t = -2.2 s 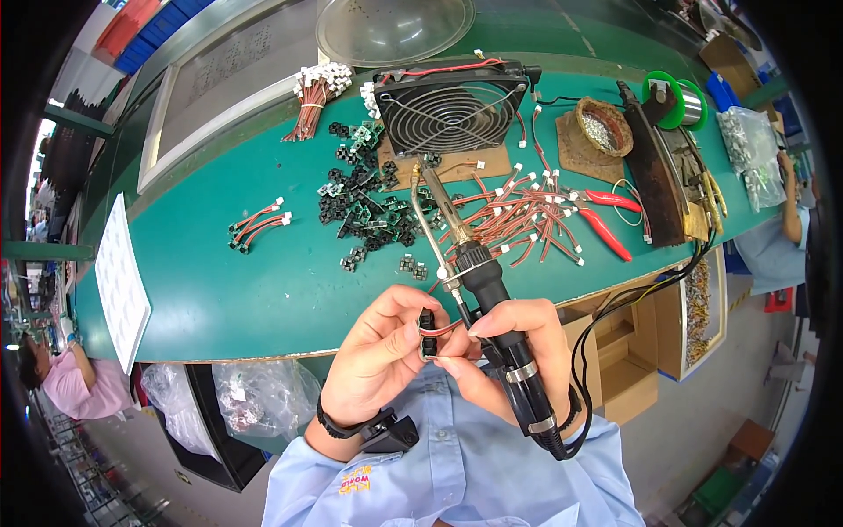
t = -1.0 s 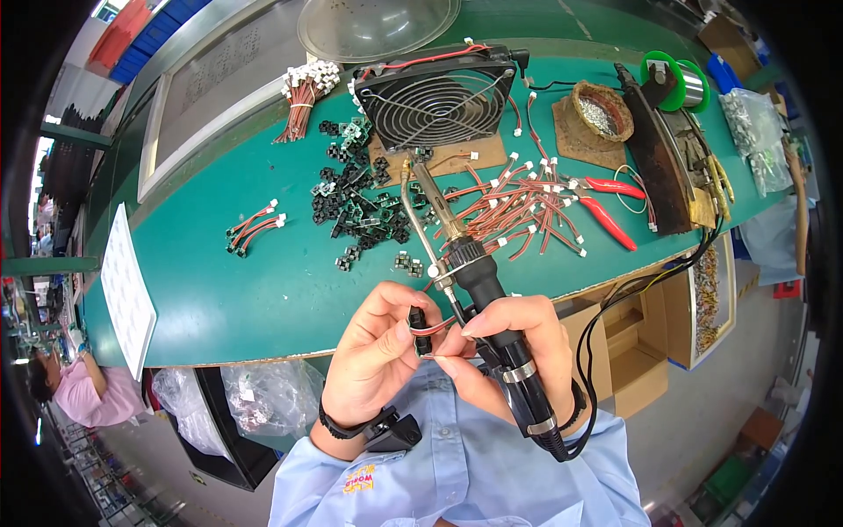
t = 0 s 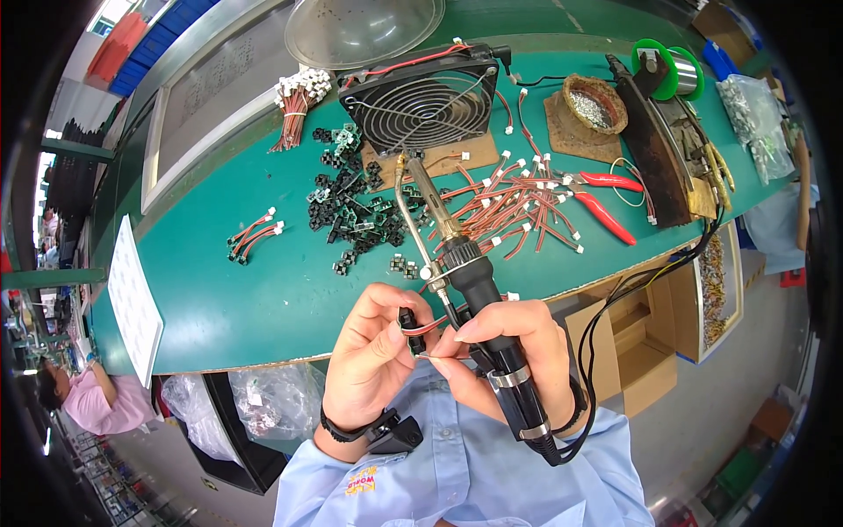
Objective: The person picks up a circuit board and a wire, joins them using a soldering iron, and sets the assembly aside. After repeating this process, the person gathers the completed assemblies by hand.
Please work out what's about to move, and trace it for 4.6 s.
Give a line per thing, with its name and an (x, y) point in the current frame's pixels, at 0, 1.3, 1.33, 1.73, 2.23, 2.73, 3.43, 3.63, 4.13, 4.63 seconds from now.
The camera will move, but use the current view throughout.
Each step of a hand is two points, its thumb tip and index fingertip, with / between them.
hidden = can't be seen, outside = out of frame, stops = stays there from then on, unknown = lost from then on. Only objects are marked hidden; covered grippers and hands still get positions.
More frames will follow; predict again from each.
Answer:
black soldering iron: (476, 285) (477, 282) (477, 282) (480, 280) (480, 279) (480, 278) (478, 279) (483, 273) (545, 284) (502, 377)
small green circuit board assembly: (412, 331) (420, 331) (421, 331) (422, 331) (422, 333) (421, 332) (421, 336) (419, 335) (386, 299) (377, 291)
red-black wire with white plug: (445, 357) (449, 356) (449, 355) (452, 354) (453, 355) (452, 353) (453, 352) (454, 347) (442, 283) (421, 266)
left hand: (392, 334)/(404, 305) (397, 326)/(419, 296) (397, 325)/(420, 296) (397, 328)/(421, 302) (400, 332)/(419, 305) (399, 332)/(415, 304) (404, 337)/(417, 310) (407, 337)/(416, 317) (381, 302)/(380, 296) (379, 298)/(367, 297)
right hand: (440, 363)/(474, 327) (439, 359)/(478, 325) (439, 359)/(479, 324) (448, 363)/(471, 318) (444, 360)/(479, 317) (442, 358)/(477, 314) (443, 357)/(475, 314) (450, 355)/(480, 311) (500, 375)/(555, 308) (488, 404)/(494, 376)

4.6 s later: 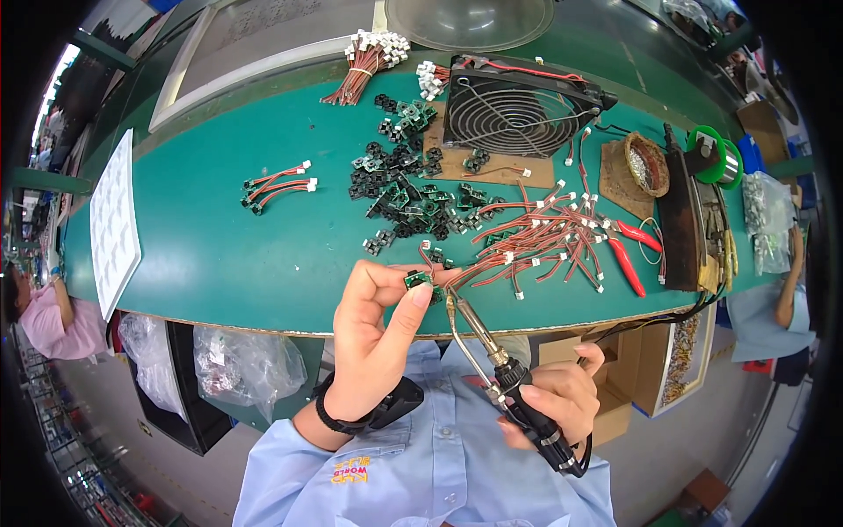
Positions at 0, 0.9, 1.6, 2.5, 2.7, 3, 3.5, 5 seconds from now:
black soldering iron: (519, 393) (521, 392) (519, 398) (633, 306) (630, 317) (626, 322) (627, 310) (596, 309)
small green circuit board assembly: (423, 283) hidden (424, 289) (429, 310) (436, 316) (439, 323) (268, 247) hidden
red-black wire with white plug: (477, 269) hidden (481, 271) (507, 319) (514, 328) (517, 331) (321, 238) hidden
bunch of wired circuit boards: (278, 187) (278, 187) (278, 187) (278, 187) (278, 187) (278, 187) (278, 187) (295, 181)
right hand: (494, 415)/(517, 391) (497, 415)/(522, 387) (496, 423)/(521, 398) (612, 288)/(645, 270) (606, 300)/(642, 282) (607, 308)/(640, 284) (609, 310)/(641, 287) (572, 295)/(599, 283)

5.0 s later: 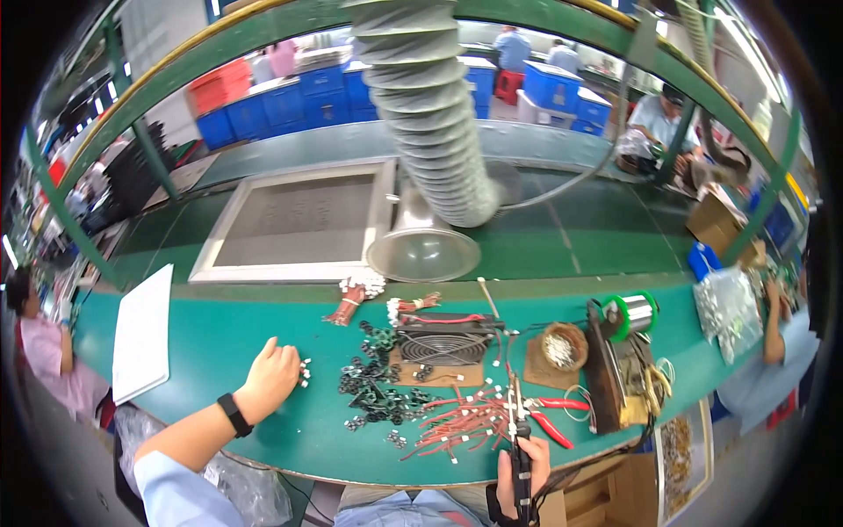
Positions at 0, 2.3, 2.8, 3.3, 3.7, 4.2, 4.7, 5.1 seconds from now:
black soldering iron: (520, 461) (621, 343) (606, 346) (617, 342) (617, 350) (616, 359) stops
bunch of wired circuit boards: (299, 372) (290, 229) stops
right hand: (501, 454)/(518, 442) (636, 345)/(616, 335) (623, 353)/(604, 343) (635, 351)/(616, 341) (632, 361)/(611, 347) (545, 431)/(547, 412) (553, 431)/(559, 416) (546, 440)/(553, 418)

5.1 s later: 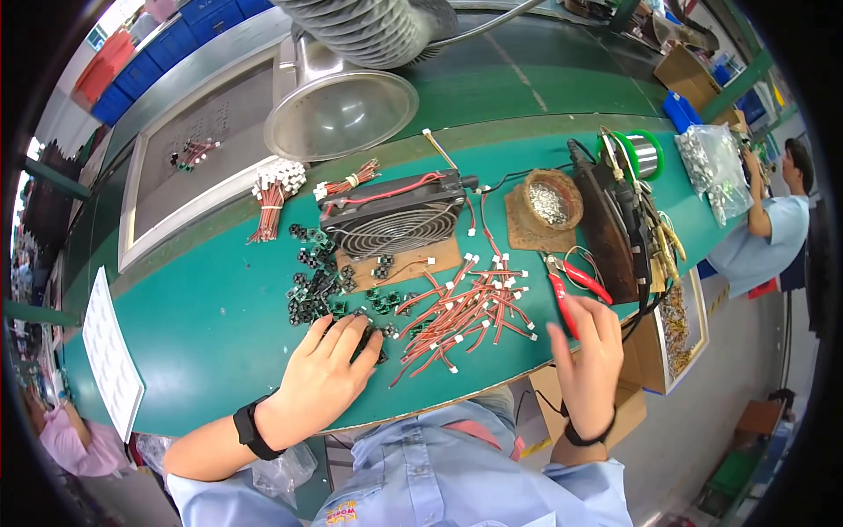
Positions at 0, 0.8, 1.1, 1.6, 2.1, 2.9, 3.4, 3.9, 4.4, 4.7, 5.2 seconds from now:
pile of loose red wires: (465, 310) (465, 310) (453, 324) (470, 311) (479, 303) (477, 312) (470, 304) (483, 291) (475, 291) stops
left hand: (367, 374)/(376, 332) (409, 355)/(413, 322) (407, 353)/(412, 330) (369, 363)/(376, 347) (454, 359)/(451, 288) (446, 355)/(445, 295) (453, 340)/(446, 286) (467, 323)/(458, 273) (443, 319)/(455, 292) (442, 320)/(454, 292) (449, 326)/(449, 294)
right hand: (562, 326)/(567, 298) (451, 298)/(435, 281) (475, 298)/(461, 284) (532, 340)/(524, 326) (517, 325)/(509, 290) (509, 313)/(487, 268) (489, 333)/(471, 272) (511, 313)/(504, 270) (524, 306)/(519, 297) (516, 293)/(512, 285) (504, 300)/(501, 287)

